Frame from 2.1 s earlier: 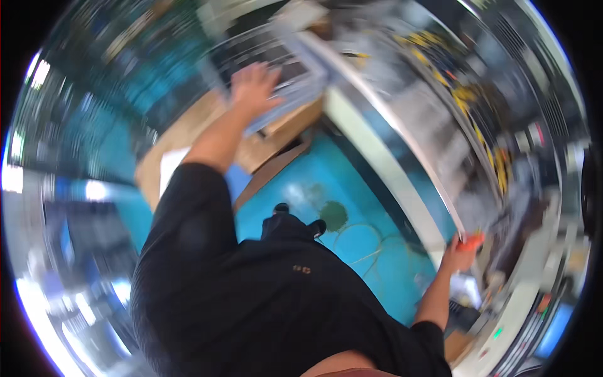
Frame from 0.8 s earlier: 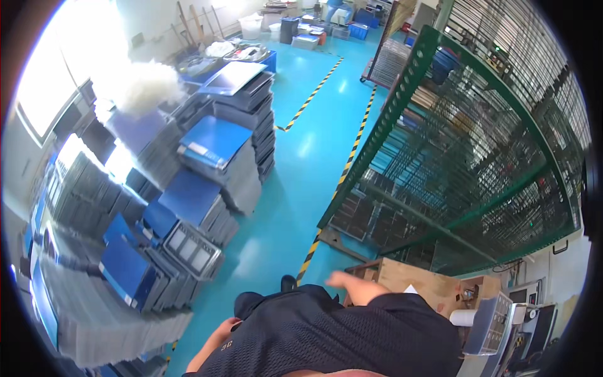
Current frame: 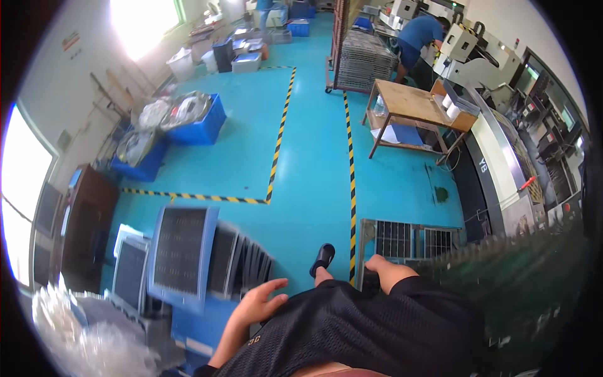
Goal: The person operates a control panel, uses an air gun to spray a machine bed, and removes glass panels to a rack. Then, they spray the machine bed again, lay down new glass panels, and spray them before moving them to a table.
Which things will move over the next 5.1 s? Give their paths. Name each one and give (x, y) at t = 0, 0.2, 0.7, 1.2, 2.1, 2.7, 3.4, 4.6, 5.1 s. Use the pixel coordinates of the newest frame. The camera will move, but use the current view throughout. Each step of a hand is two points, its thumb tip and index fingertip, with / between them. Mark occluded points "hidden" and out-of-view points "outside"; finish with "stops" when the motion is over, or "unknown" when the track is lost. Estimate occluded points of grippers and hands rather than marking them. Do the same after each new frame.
orange air gun: (528, 183) (528, 183) (528, 183) (528, 183) (543, 197) (501, 94) (511, 96) (539, 153) (539, 154)
left hand: (287, 296)/(286, 281) (312, 224)/(310, 216) (325, 130)/(322, 127) (383, 98)/(382, 99) (463, 104)/(463, 107) (469, 96)/(469, 98) (465, 91)/(465, 91) (478, 99)/(478, 103) (457, 129)/(454, 131)
right hand: (363, 262)/(370, 261) (361, 233)/(367, 236) (395, 178)/(396, 181) (419, 158)/(407, 158) (537, 203)/(541, 205) (499, 103)/(503, 108) (512, 100)/(515, 101) (537, 156)/(540, 161) (534, 155)/(534, 161)

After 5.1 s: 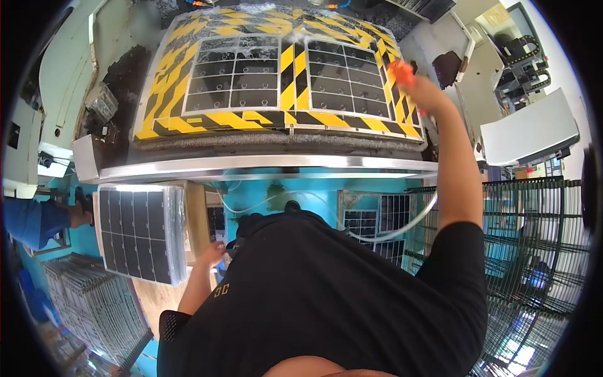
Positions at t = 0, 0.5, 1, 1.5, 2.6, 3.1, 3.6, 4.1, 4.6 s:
orange air gun: (402, 74) (404, 81) (360, 106) (291, 59) (349, 144) (400, 155) (444, 167) stops
left hand: (228, 248)/(225, 243) (224, 265)/(223, 265) (219, 260)/(221, 263) (224, 281)/(221, 279) (228, 254)/(229, 252) (230, 256)/(231, 256) (240, 241)/(240, 239) (198, 109)/(200, 112) (182, 105)/(183, 108)
right hand: (395, 96)/(399, 99) (400, 91)/(409, 91) (366, 119)/(370, 108) (294, 81)/(299, 73) (370, 144)/(375, 135) (402, 172)/(407, 166) (464, 151)/(465, 152) (401, 106)/(399, 113) (391, 107)/(392, 118)

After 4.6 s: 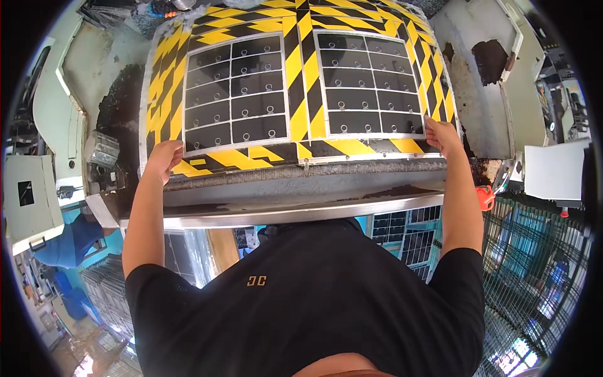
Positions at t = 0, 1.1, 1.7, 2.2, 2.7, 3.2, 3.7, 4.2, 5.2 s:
orange air gun: (485, 198) (485, 198) (485, 198) (485, 198) (485, 198) (485, 198) (470, 218) (358, 297) (278, 319)
black glass panel with ring cuts: (235, 93) (245, 17) (413, 244) (392, 223) (386, 217) stops
black glass panel with ring cuts: (370, 85) (466, 256) (397, 305) (385, 285) stops
left hand: (180, 141)/(183, 144) (184, 112)/(189, 84) (427, 248)/(430, 236) (412, 222)/(408, 227) (337, 233)/(341, 225) (426, 209)/(444, 193) (452, 205)/(461, 186) (343, 295)/(336, 288) (192, 280)/(184, 269)
right hand: (426, 116)/(426, 126) (451, 299)/(460, 285) (376, 311)/(375, 311) (366, 271)/(361, 274) (456, 288)/(461, 288) (426, 277)/(428, 278) (374, 270)/(380, 268) (382, 274)/(380, 272) (289, 311)/(288, 293)

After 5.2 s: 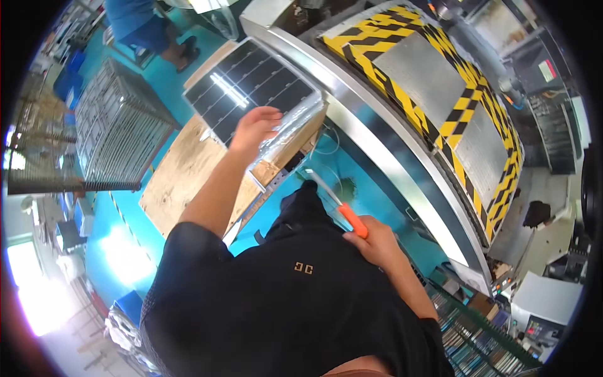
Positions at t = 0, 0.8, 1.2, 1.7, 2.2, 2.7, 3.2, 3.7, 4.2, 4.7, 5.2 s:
orange air gun: (353, 221) (362, 205) (427, 110) (440, 143) (474, 100) (429, 50) (429, 102) (464, 178) (496, 225) (477, 141) (498, 179)
left hand: (269, 125)/(276, 110) (240, 126)/(245, 115) (262, 96)/(260, 77) (257, 96)/(255, 78) (257, 95)/(255, 78) (258, 97)/(256, 79) (258, 96)/(256, 78) (255, 96)/(254, 79) stops
right hand: (348, 231)/(357, 216) (361, 224)/(381, 215) (418, 125)/(430, 140) (430, 156)/(442, 168) (469, 96)/(464, 111) (414, 55)/(414, 69) (421, 117)/(430, 128) (460, 193)/(470, 200) (489, 232)/(491, 245) (464, 149)/(470, 161) (488, 182)/(489, 192)

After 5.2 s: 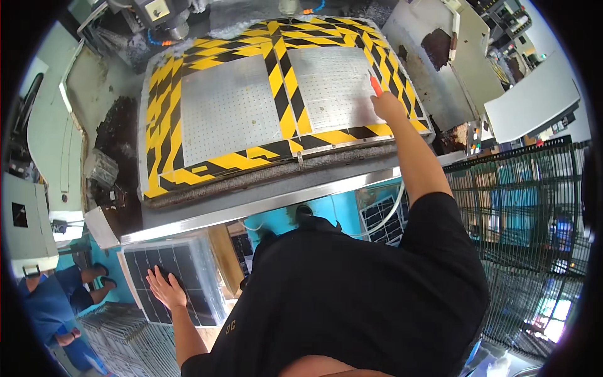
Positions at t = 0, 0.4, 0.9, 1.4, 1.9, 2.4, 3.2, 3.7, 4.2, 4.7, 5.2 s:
orange air gun: (377, 87) (414, 143) (367, 137) (377, 104) (266, 141) (382, 105) (430, 164) stops
black gridded glass panel: (170, 282) (170, 282) (170, 282) (170, 282) (170, 282) (170, 282) (173, 284) (179, 286) (259, 174) (353, 98) (343, 78)
black gridded glass panel: hidden hidden hidden hidden hidden hidden hidden hidden (178, 263) (174, 274) (175, 280)
left hand: (169, 274)/(155, 266) (168, 274)/(153, 266) (168, 274)/(154, 267) (169, 275)/(155, 267) (170, 277)/(153, 276) (198, 324)/(193, 321) (174, 314)/(174, 314) (171, 334)/(160, 329) (155, 309)/(150, 311) (145, 309)/(147, 312) (146, 308)/(149, 310)
right hand: (372, 98)/(382, 101) (411, 157)/(421, 160) (368, 151)/(380, 153) (368, 119)/(377, 121) (282, 149)/(291, 140) (390, 117)/(385, 117) (409, 155)/(412, 160) (248, 231)/(243, 219) (327, 191)/(314, 176) (414, 120)/(408, 114) (391, 83)/(387, 81)

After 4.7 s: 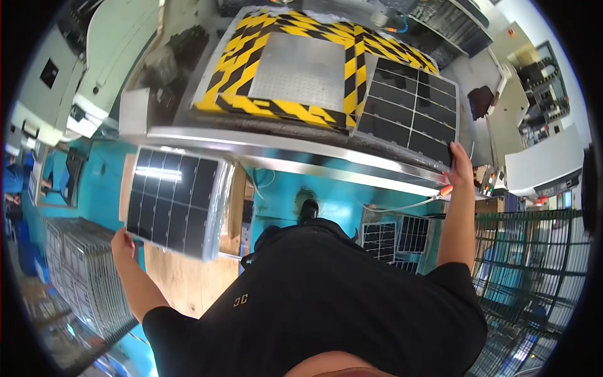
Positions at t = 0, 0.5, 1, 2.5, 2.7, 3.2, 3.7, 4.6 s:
black gridded glass panel: (410, 111) (404, 96) (401, 104) (399, 93) stops
black gridded glass panel: (173, 201) (170, 207) (173, 214) (316, 74) (307, 73) stops
left hand: (126, 220)/(126, 225) (127, 221)/(128, 224) (130, 229)/(128, 236) (241, 74)/(247, 54) (251, 91)/(263, 72) (251, 98)/(263, 81) stops
right hand: (455, 143)/(450, 138) (443, 114)/(439, 112) (431, 121)/(437, 120) (360, 97)/(362, 92) (354, 98)/(356, 95) (348, 101)/(351, 100) stops

